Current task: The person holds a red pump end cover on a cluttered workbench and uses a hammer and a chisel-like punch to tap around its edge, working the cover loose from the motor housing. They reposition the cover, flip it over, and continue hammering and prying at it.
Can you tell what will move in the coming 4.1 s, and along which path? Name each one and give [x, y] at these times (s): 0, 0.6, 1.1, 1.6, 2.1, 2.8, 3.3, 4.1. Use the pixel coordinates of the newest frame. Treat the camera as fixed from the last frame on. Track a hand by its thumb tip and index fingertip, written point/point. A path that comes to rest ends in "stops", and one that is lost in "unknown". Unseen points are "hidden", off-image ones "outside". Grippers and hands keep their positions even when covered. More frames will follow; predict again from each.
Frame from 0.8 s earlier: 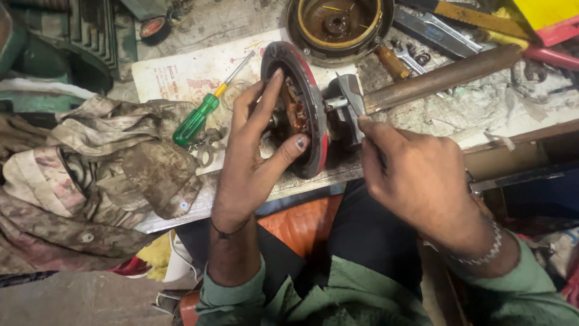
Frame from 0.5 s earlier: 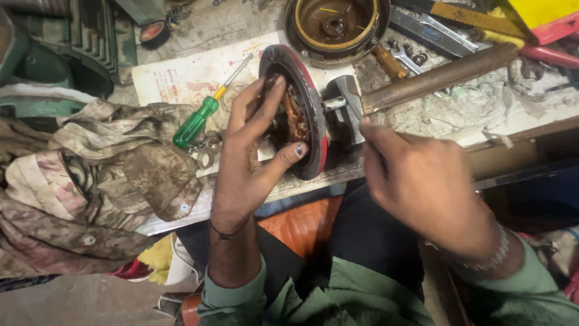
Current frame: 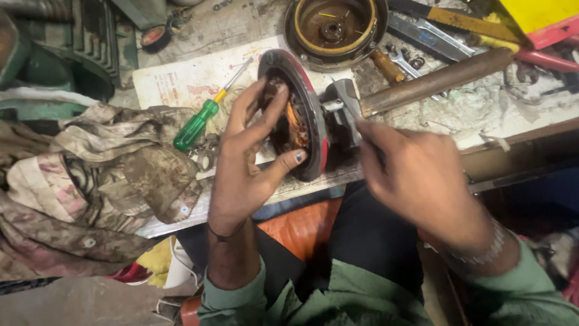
slim gray metal file: [356, 113] [359, 118] [357, 117] [351, 112] [358, 112] [347, 104] [351, 105] [351, 107]
left hand: [304, 160]/[288, 90] [305, 168]/[295, 101] [302, 164]/[291, 97] [305, 161]/[286, 92] [306, 159]/[290, 99] [306, 165]/[297, 112] [306, 167]/[297, 115] [304, 166]/[293, 104]
right hand: [366, 146]/[364, 127] [370, 150]/[369, 132] [364, 144]/[361, 125] [368, 146]/[364, 128] [369, 143]/[364, 121] [358, 139]/[355, 118] [368, 142]/[364, 125] [361, 148]/[361, 127]

